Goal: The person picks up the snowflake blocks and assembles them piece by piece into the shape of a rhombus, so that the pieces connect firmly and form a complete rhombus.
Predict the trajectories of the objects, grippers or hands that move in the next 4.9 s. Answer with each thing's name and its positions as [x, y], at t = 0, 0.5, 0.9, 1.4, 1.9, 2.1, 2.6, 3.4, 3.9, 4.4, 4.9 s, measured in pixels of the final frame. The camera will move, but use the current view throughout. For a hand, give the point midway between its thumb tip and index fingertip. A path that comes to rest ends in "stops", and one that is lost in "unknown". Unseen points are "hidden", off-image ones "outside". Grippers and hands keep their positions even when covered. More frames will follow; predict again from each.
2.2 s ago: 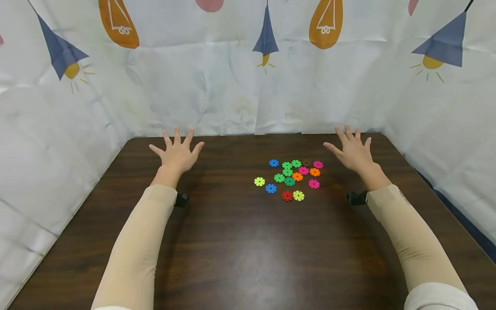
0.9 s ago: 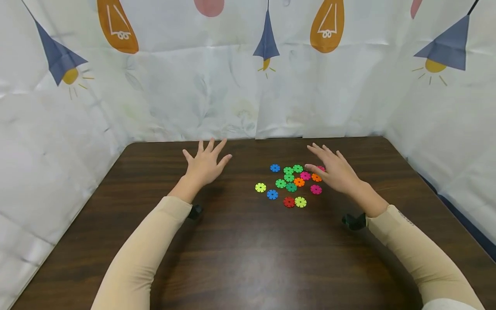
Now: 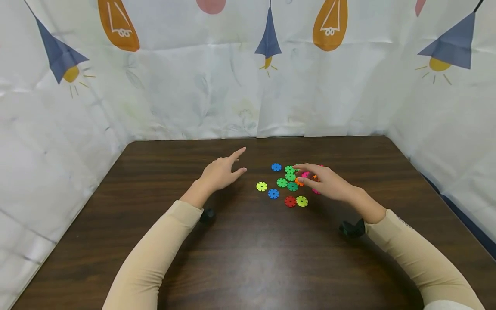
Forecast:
yellow snowflake block: [262, 186] [262, 186] [262, 186] [262, 187] [263, 186] [262, 187] [262, 186] [262, 180] [261, 175] stops
yellow snowflake block: [302, 201] [302, 201] [302, 201] [301, 201] [301, 201] [301, 201] [301, 201] [297, 197] [289, 181] [278, 176] [274, 174]
left hand: [238, 159] [250, 172] [253, 181] [254, 186] [254, 187] [254, 188] [254, 186] [255, 179] [254, 174] stops
right hand: [290, 176] [291, 189] [293, 199] [295, 203] [295, 203] [295, 203] [294, 204] [290, 198] [281, 182] [271, 176] [267, 175]

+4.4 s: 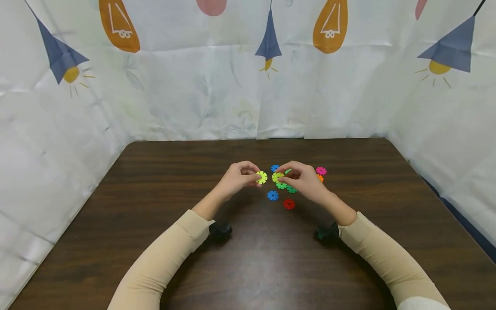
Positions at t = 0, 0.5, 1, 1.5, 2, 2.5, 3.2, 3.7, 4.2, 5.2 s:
yellow snowflake block: [277, 177] [274, 176] [271, 176] [270, 173] [269, 172] [269, 173] [268, 170] [267, 172] stops

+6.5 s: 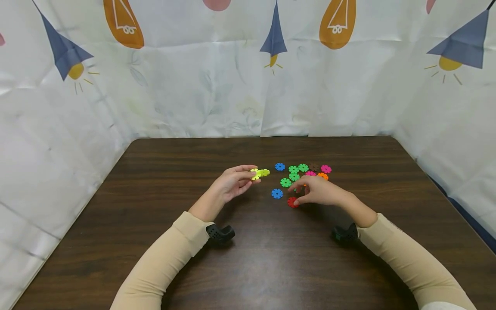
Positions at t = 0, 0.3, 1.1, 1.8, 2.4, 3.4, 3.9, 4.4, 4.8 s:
yellow snowflake block: [256, 174] [257, 176] [256, 176] [257, 176] [259, 176] [260, 176] [260, 177] [261, 182] [262, 184]
red snowflake block: [293, 202] [293, 202] [297, 199] [292, 179] [284, 174] [279, 170] [279, 172] stops
left hand: [248, 171] [251, 173] [250, 173] [251, 173] [252, 174] [253, 172] [253, 173] [258, 178] [258, 180]
right hand: [285, 200] [286, 203] [287, 205] [281, 182] [273, 175] [268, 170] [269, 173] [269, 176] [269, 177]

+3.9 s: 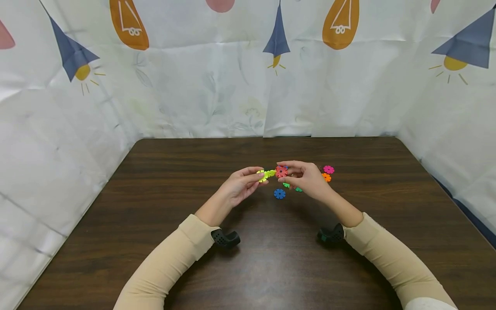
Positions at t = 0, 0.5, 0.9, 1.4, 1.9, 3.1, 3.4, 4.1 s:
yellow snowflake block: [263, 177] [264, 182] [264, 183] [257, 182] [260, 183] [256, 179] stops
red snowflake block: [281, 172] [281, 174] [281, 175] [277, 175] [277, 175] [272, 170] [269, 169] [267, 170]
right hand: [272, 173] [272, 176] [272, 177] [267, 177] [268, 175] [273, 175] [282, 179] [292, 187]

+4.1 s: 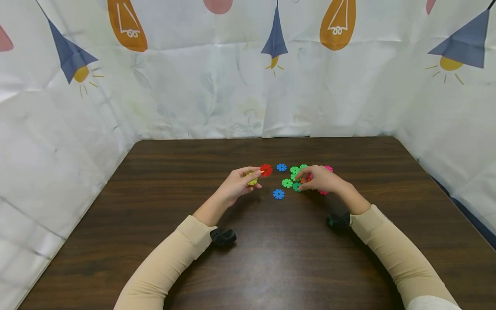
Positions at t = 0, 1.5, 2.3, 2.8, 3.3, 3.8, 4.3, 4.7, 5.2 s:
yellow snowflake block: [260, 174] [260, 177] [263, 183] [263, 184] [260, 180] [263, 180] [261, 178] [258, 176] [255, 175]
red snowflake block: [266, 171] [267, 173] [271, 180] [271, 181] [269, 178] [271, 179] [270, 177] [266, 175] [262, 174]
dark green snowflake block: [298, 187] [298, 182] [282, 174] [281, 176] [278, 175] [279, 176] [278, 173] [274, 171] [270, 169]
left hand: [254, 172] [254, 175] [259, 180] [260, 179] [264, 178] [267, 180] [266, 178] [262, 176] [259, 175]
right hand: [291, 187] [292, 183] [277, 171] [276, 175] [273, 172] [274, 174] [276, 170] [284, 167] [301, 162]

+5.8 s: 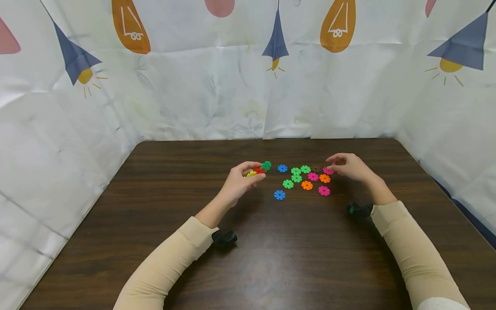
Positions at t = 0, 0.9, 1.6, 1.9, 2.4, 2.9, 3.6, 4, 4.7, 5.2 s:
yellow snowflake block: [249, 175] [251, 179] [253, 180] [252, 180] [254, 182] [257, 183] [257, 184] [254, 183] [258, 186] [252, 198]
yellow snowflake block: [253, 173] [256, 177] [258, 179] [258, 179] [260, 180] [262, 181] [262, 182] [260, 180] [263, 183] [259, 190]
red snowflake block: [260, 171] [262, 175] [265, 176] [265, 175] [266, 177] [268, 179] [268, 181] [267, 177] [268, 179] [265, 185]
dark green snowflake block: [266, 166] [269, 170] [273, 171] [272, 170] [273, 172] [277, 174] [276, 175] [273, 172] [275, 173] hidden
pink snowflake block: [328, 171] [330, 170] [325, 161] [318, 158] [303, 160] [290, 164] [283, 170] [280, 166] [281, 169] [277, 171]
left hand: [257, 171] [260, 177] [263, 178] [262, 177] [263, 179] [266, 181] [266, 182] [265, 177] [267, 180] [265, 175]
right hand: [321, 166] [325, 171] [318, 162] [311, 159] [296, 160] [281, 164] [276, 168] [273, 164] [274, 168] [269, 169]

